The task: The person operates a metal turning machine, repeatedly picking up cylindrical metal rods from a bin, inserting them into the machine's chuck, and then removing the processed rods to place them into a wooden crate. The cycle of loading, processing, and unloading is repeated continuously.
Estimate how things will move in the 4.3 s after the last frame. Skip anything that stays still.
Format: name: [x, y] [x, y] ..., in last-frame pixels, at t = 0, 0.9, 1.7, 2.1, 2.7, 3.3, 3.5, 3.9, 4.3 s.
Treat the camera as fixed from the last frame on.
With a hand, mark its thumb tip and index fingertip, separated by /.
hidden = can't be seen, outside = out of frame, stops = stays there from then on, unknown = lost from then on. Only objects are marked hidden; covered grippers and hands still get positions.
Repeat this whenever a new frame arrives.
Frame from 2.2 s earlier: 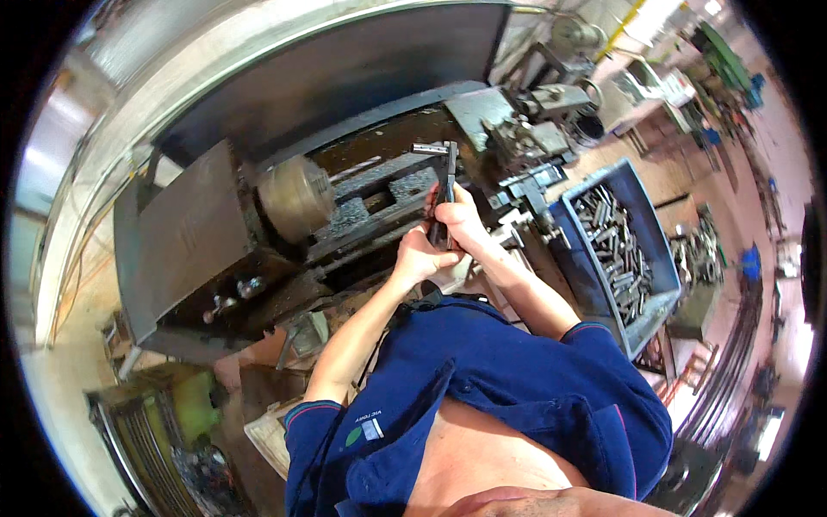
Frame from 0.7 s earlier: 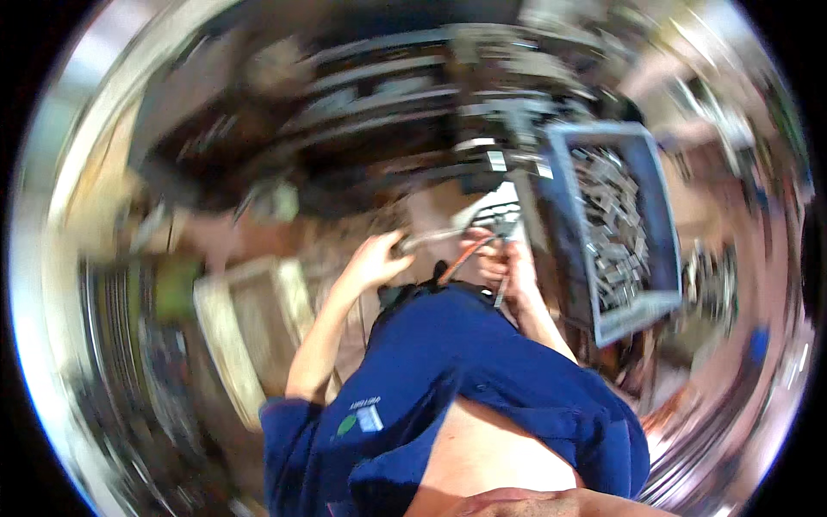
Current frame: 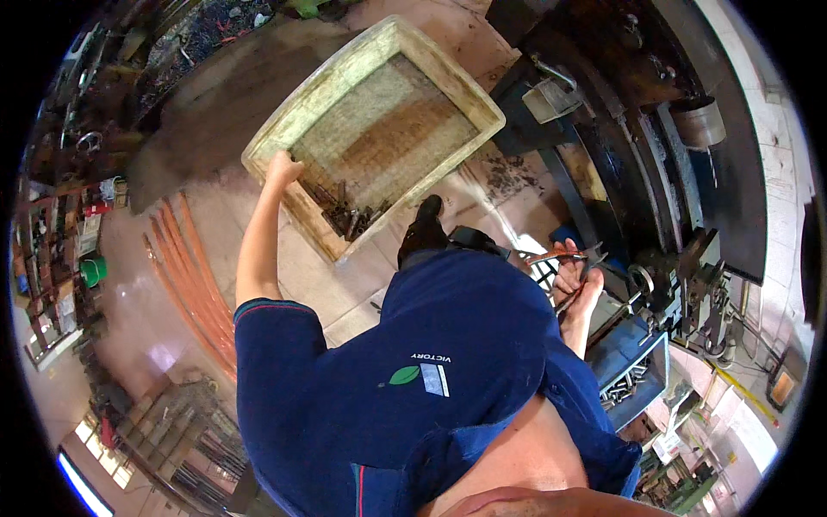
red-handled pliers: [572, 261] [576, 255] [570, 229] [575, 236] [593, 252] [682, 225] [693, 223] [693, 197] [692, 193]
short metal tube: hidden hidden [581, 187] [588, 202] [609, 223] [697, 205] [707, 201] [703, 175] [702, 171]
left hand: [298, 164]/[291, 163] [311, 169]/[306, 167] [573, 182]/[569, 173] [584, 194]/[579, 186] [595, 201]/[592, 198] [652, 262]/[654, 244] [675, 259]/[665, 242] [675, 238]/[667, 226] [671, 232]/[664, 222]
right hand: [593, 262]/[570, 241] [590, 254]/[569, 236] [551, 254]/[549, 244] [558, 256]/[559, 250] [577, 255]/[578, 250] [671, 222]/[675, 217] [684, 218]/[685, 217] [685, 196]/[683, 196] [684, 190]/[682, 190]

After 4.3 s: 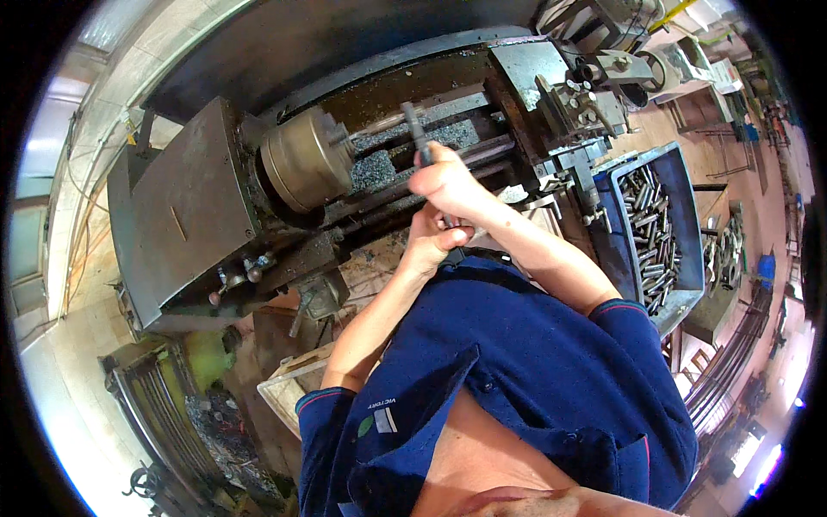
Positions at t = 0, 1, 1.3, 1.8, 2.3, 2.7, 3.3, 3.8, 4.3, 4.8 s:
red-handled pliers: [424, 150] [418, 151] [426, 145] [405, 151] [417, 144] [422, 148] [554, 208] [588, 270] [645, 296] [525, 312]
short metal tube: [390, 121] [386, 121] [396, 117] [378, 123] [387, 119] [394, 119] [585, 190] [611, 253] hidden hidden
left hand: [470, 234]/[462, 203] [466, 232]/[457, 208] [468, 226]/[462, 208] [456, 225]/[451, 209] [461, 224]/[456, 210] [468, 231]/[461, 209] [515, 266]/[505, 202] [547, 324]/[549, 266] [567, 330]/[574, 297] [371, 389]/[376, 396]
right hand: [417, 176]/[419, 165] [410, 176]/[415, 169] [412, 172]/[418, 166] [401, 173]/[406, 169] [412, 168]/[415, 168] [416, 172]/[421, 165] [544, 227]/[543, 186] [579, 282]/[576, 265] [651, 303]/[641, 279] [536, 309]/[509, 305]

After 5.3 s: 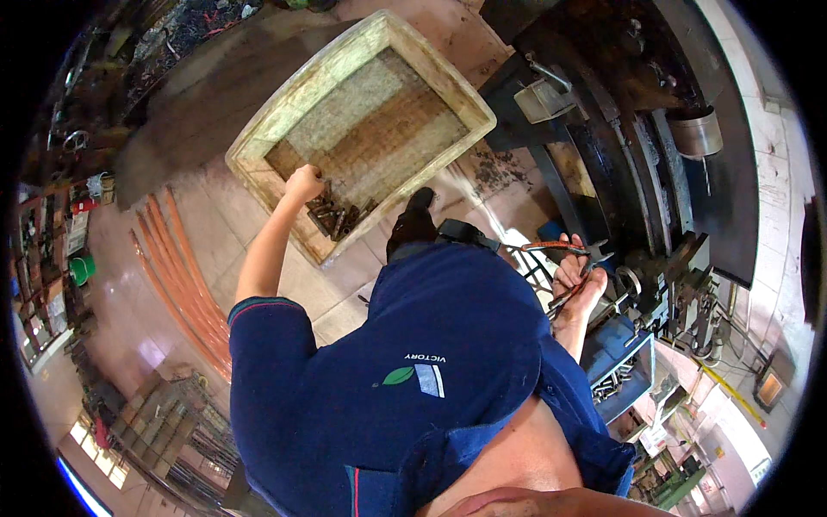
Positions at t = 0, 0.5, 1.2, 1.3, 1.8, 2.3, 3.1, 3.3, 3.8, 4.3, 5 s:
red-handled pliers: [576, 258] [570, 256] [562, 222] [568, 229] [576, 236] [628, 251] [686, 222] [688, 213] [685, 197] [685, 196] [684, 189]
short metal tube: hidden hidden [551, 151] [580, 181] [590, 205] [647, 227] [697, 201] [698, 193] [694, 178] [692, 173] [694, 171]
left hand: [318, 182]/[317, 177] [327, 188]/[320, 183] [533, 130]/[526, 128] [568, 163]/[562, 160] [590, 193]/[584, 191] [580, 290]/[585, 266] [664, 262]/[659, 245] [666, 255]/[661, 240] [660, 237]/[655, 224] [661, 237]/[656, 226] [661, 231]/[654, 218]
right hand: [600, 259]/[576, 238] [588, 258]/[568, 239] [552, 257]/[540, 230] [553, 261]/[544, 236] [556, 252]/[563, 246] [615, 248]/[618, 246] [675, 221]/[673, 219] [677, 212]/[676, 212] [673, 195]/[673, 197] [672, 194]/[671, 196] [671, 186]/[670, 188]

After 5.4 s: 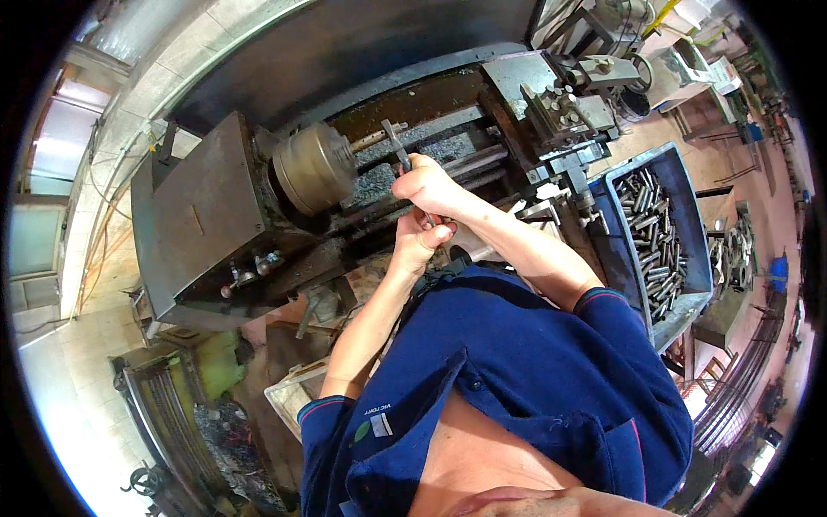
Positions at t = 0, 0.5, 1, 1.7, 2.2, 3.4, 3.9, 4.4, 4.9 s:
red-handled pliers: [403, 160] [411, 160] [513, 186] [643, 290] [569, 304] [484, 343] [456, 355] [428, 380] [455, 344]
short metal tube: [379, 137] [383, 138] [521, 144] [672, 277] hidden hidden hidden hidden hidden
short metal tube: hidden hidden hidden hidden hidden hidden [345, 438] [384, 379] [432, 331]
left hand: [456, 227]/[449, 213] [458, 229]/[451, 211] [505, 265]/[494, 224] [451, 287]/[447, 271] [439, 342]/[426, 325] [384, 432]/[377, 435] [339, 444]/[340, 446] [373, 393]/[371, 386] [413, 346]/[412, 338]
right hand: [404, 184]/[408, 180] [410, 184]/[414, 178] [501, 212]/[500, 191] [640, 291]/[640, 280] [577, 308]/[561, 295] [491, 339]/[471, 337] [466, 364]/[447, 356] [450, 407]/[435, 388] [457, 372]/[457, 352]

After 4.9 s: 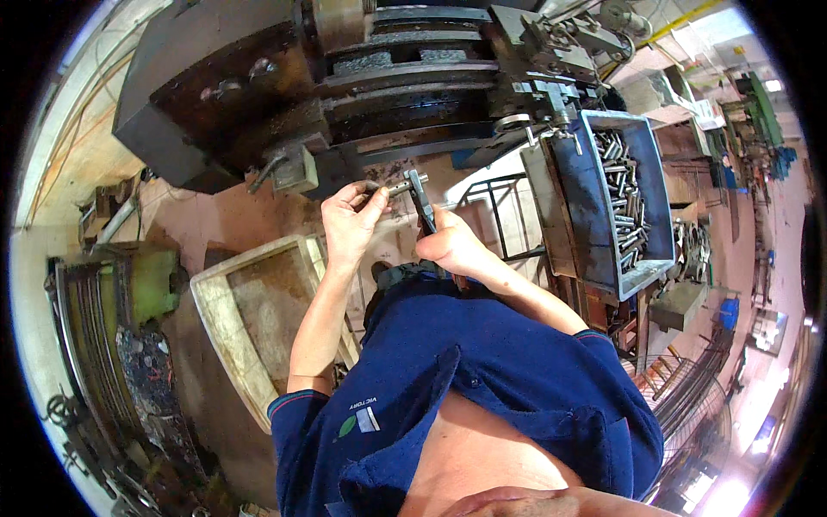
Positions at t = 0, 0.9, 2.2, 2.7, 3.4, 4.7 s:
red-handled pliers: [425, 212] [462, 50] [415, 43] [412, 38] [413, 38] [542, 171]
short metal tube: [404, 185] [443, 27] [401, 23] [395, 18] [399, 17] [568, 152]
left hand: [384, 191]/[382, 187] [491, 102]/[477, 89] [450, 91]/[444, 87] [449, 92]/[442, 88] [446, 89]/[440, 89] [496, 193]/[498, 165]
right hand: [423, 243]/[424, 228] [451, 66]/[450, 60] [410, 61]/[415, 58] [409, 56]/[412, 55] [408, 53]/[410, 53] [535, 175]/[531, 165]

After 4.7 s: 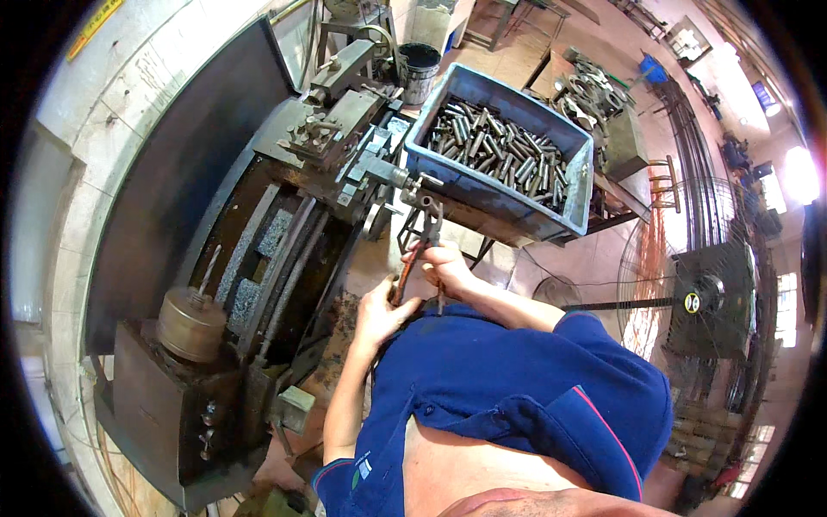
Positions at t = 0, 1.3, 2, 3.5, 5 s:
red-handled pliers: [426, 243] [410, 325] [387, 390] [334, 286] [253, 257]
short metal tube: hidden hidden [395, 484] [295, 281] [222, 258]
left hand: [416, 304]/[395, 277] [449, 469]/[446, 470] [398, 492]/[397, 485] [406, 331]/[382, 314] [320, 288]/[306, 276]
right hand: [426, 255]/[415, 248] [417, 318]/[391, 325] [406, 393]/[388, 392] [341, 305]/[336, 300] [262, 281]/[263, 271]

